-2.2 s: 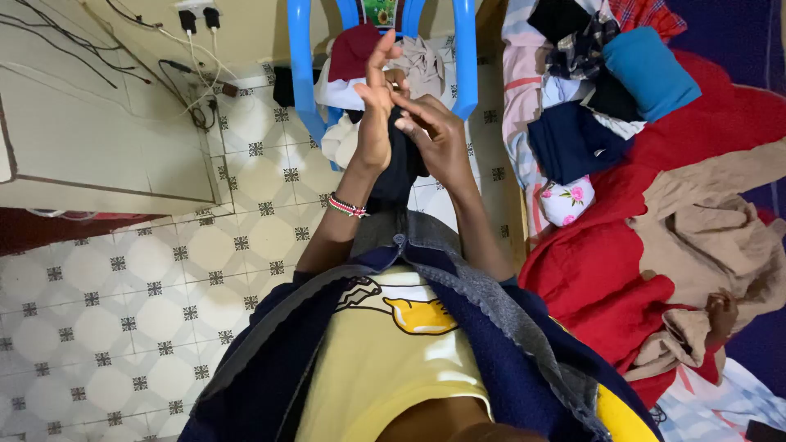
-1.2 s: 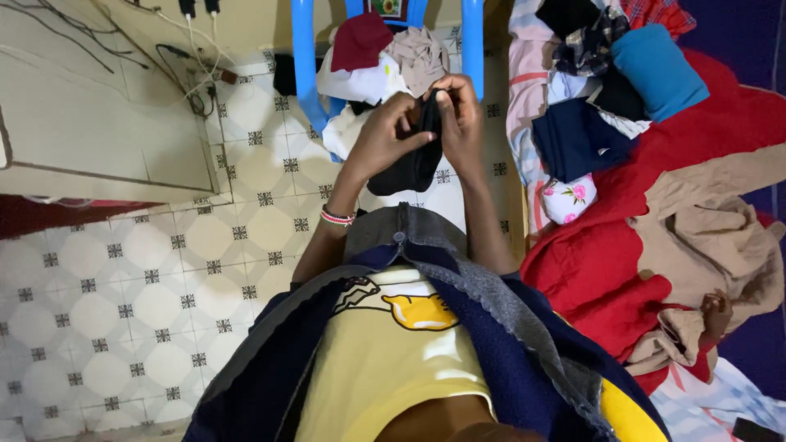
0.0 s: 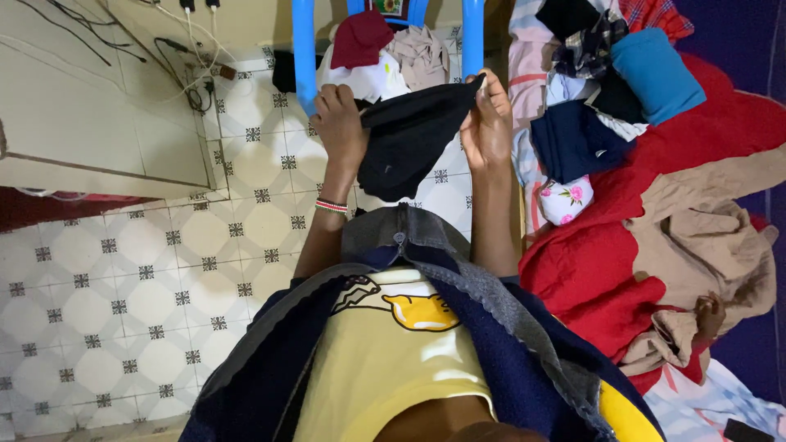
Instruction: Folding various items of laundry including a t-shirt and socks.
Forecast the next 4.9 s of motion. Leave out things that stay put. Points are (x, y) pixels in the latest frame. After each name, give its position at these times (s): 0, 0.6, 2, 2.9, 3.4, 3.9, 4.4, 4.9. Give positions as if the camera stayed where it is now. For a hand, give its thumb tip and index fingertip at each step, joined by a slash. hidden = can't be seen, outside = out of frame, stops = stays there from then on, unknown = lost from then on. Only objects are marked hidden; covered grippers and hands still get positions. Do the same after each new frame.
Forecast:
black garment: (409, 135) (418, 126) (417, 112) (424, 94) (409, 112) (410, 97) (432, 61) (421, 80)
left hand: (361, 119)/(345, 92) (356, 104)/(357, 102) (410, 65)/(428, 48) (448, 99)/(446, 36) (382, 66)/(433, 36) (368, 37)/(398, 25) (439, 71)/(435, 10) (414, 24)/(424, 26)
right hand: (480, 85)/(480, 73) (497, 86)/(495, 81) (422, 90)/(421, 88) (428, 72)/(440, 66) (470, 66)/(456, 61) (435, 87)/(451, 62) (472, 67)/(443, 43) (385, 139)/(412, 74)

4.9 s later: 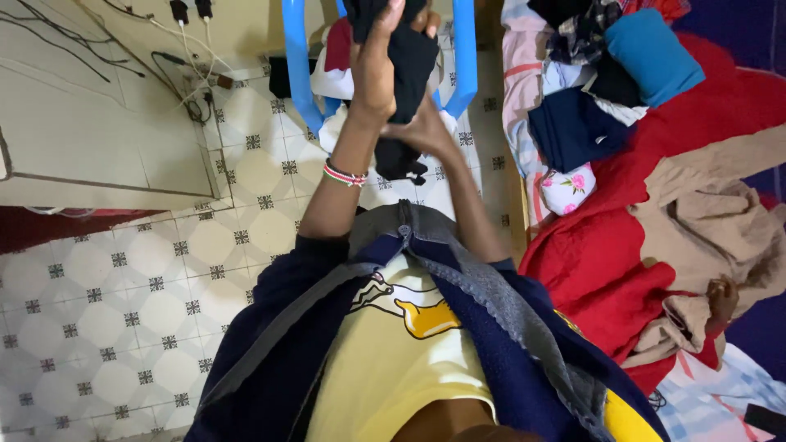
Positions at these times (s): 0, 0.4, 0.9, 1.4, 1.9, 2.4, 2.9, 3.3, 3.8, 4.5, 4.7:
black garment: (408, 68) (374, 78) (424, 75) (433, 63) (431, 61) (378, 67) (372, 79) (388, 102) (396, 107) (435, 60) (436, 52)
left hand: (394, 9)/(405, 11) (300, 20)/(324, 4) (366, 90)/(319, 17) (453, 117)/(388, 48) (399, 89)/(381, 66) (340, 74)/(351, 56) (365, 87)/(377, 63) (373, 86)/(392, 77) (378, 94)/(391, 85) (379, 94)/(421, 97) (415, 115)/(421, 108)
right hand: (377, 131)/(400, 62) (415, 92)/(423, 76) (465, 49)/(467, 30) (450, 57)/(466, 16) (468, 64)/(466, 44) (425, 112)/(437, 64) (395, 79)/(398, 35) (391, 127)/(408, 44) (406, 136)/(403, 78) (442, 39)/outside (436, 48)/(483, 4)

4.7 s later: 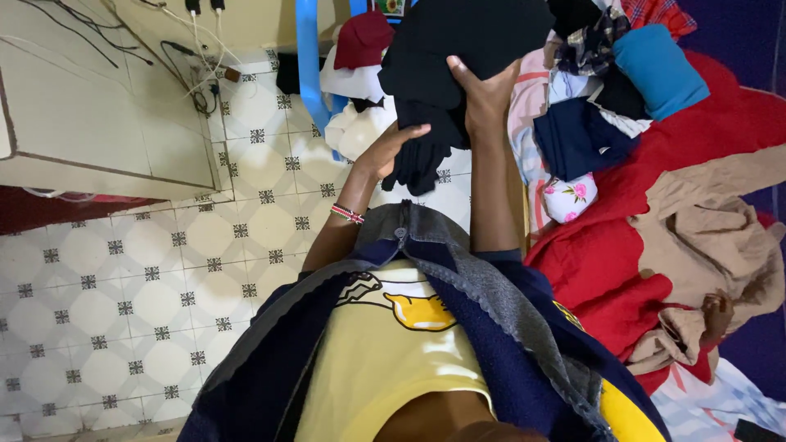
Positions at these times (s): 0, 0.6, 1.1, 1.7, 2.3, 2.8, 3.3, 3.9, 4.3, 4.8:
black garment: (448, 68) (473, 60) (444, 120) (438, 107) (434, 115) (440, 114) (419, 116) (422, 124) (409, 136) (436, 137)
left hand: (424, 127)/(430, 121) (393, 112)/(439, 118) (387, 88)/(417, 94) (390, 114)/(417, 108) (431, 146)/(431, 130) (400, 92)/(403, 97) (382, 94)/(377, 83) (386, 90)/(381, 83) (371, 100)/(399, 94) (377, 100)/(410, 95)
right hand: (449, 63)/(496, 26) (476, 81)/(517, 43) (467, 177)/(473, 115) (459, 111)/(465, 78) (470, 97)/(463, 91) (449, 111)/(462, 86) (449, 99)/(459, 93) (461, 91)/(439, 110) (437, 97)/(415, 120) (472, 98)/(455, 114)

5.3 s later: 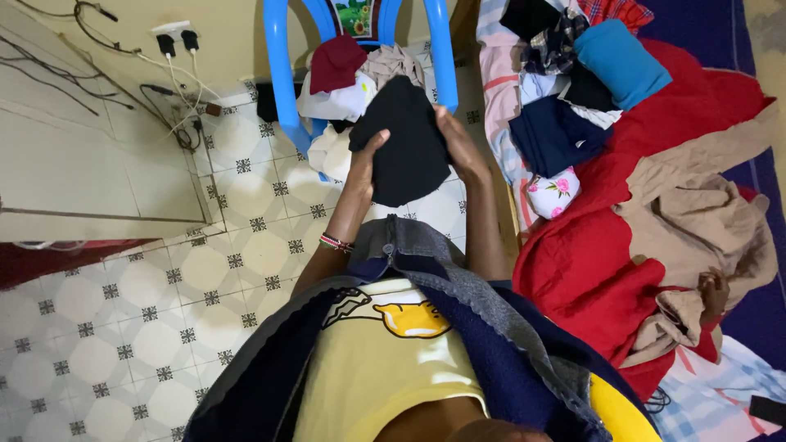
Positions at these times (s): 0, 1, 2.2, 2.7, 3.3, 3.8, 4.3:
black garment: (403, 142) (417, 120) (547, 110) (635, 74) (732, 30) outside outside
left hand: (385, 137)/(386, 128) (353, 126)/(364, 108) (428, 129)/(436, 125) (459, 104)/(465, 100) (461, 116)/(468, 89) (468, 81)/(471, 82) (460, 83)/(456, 84)
right hand: (443, 109)/(433, 108) (428, 155)/(446, 122) (502, 134)/(503, 117) (533, 116)/(532, 99) (541, 101)/(539, 87) (538, 91)/(533, 79) (526, 88)/(521, 79)

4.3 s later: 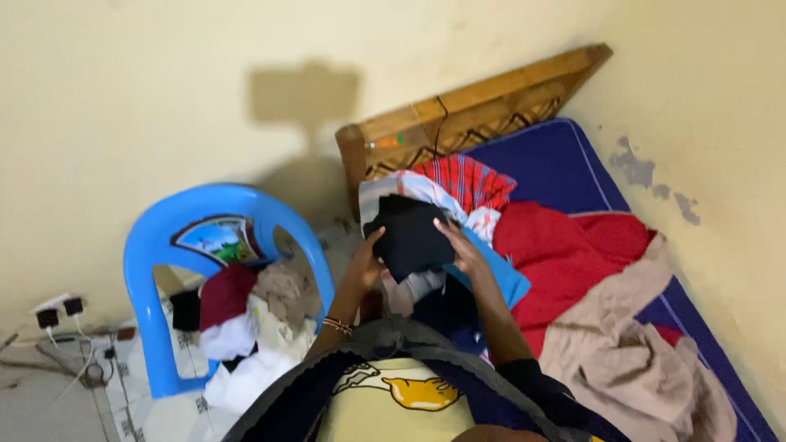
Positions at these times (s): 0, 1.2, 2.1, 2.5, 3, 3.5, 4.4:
black garment: (410, 236) (403, 251) (360, 322) stops
white garment: (260, 362) (260, 362) (260, 362) (260, 362) (260, 362) (260, 362) (302, 202)
left hand: (382, 230)/(384, 229) (383, 222)/(392, 236) (398, 191)/(404, 192) (388, 202)/(396, 201) (373, 203)/(378, 201) (360, 226)/(365, 224) (347, 222)/(302, 205)
right hand: (436, 222)/(434, 214) (418, 214)/(420, 215) (398, 201)/(400, 191) (387, 199)/(391, 190) (393, 201)/(397, 196) (375, 233)/(380, 226) (379, 224)/(406, 220)

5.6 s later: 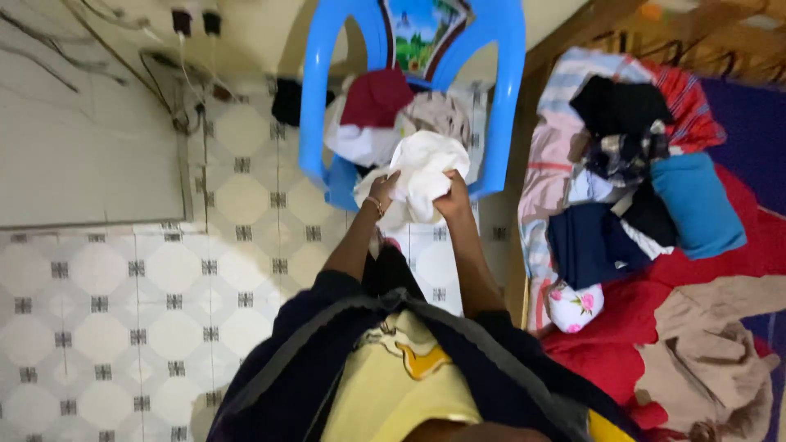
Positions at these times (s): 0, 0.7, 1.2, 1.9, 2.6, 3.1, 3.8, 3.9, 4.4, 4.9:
white garment: (418, 176) (417, 148) (403, 171) (374, 206) (381, 229) (381, 217) (381, 217) (384, 216) (380, 248) (375, 255)
left hand: (404, 164)/(398, 163) (402, 134)/(401, 122) (403, 119)/(397, 107) (358, 164)/(368, 163) (375, 186)/(370, 199) (364, 193)/(373, 183) (377, 199)/(375, 173) (378, 200)/(378, 175) (388, 211)/(396, 200) (380, 209)/(377, 214)
right hand: (449, 168)/(441, 159) (455, 142)/(450, 137) (453, 154)/(444, 147) (389, 192)/(387, 182) (395, 184)/(405, 166) (409, 190)/(405, 183) (387, 199)/(397, 199) (389, 198)/(398, 196) (378, 201)/(378, 195) (385, 189)/(395, 206)

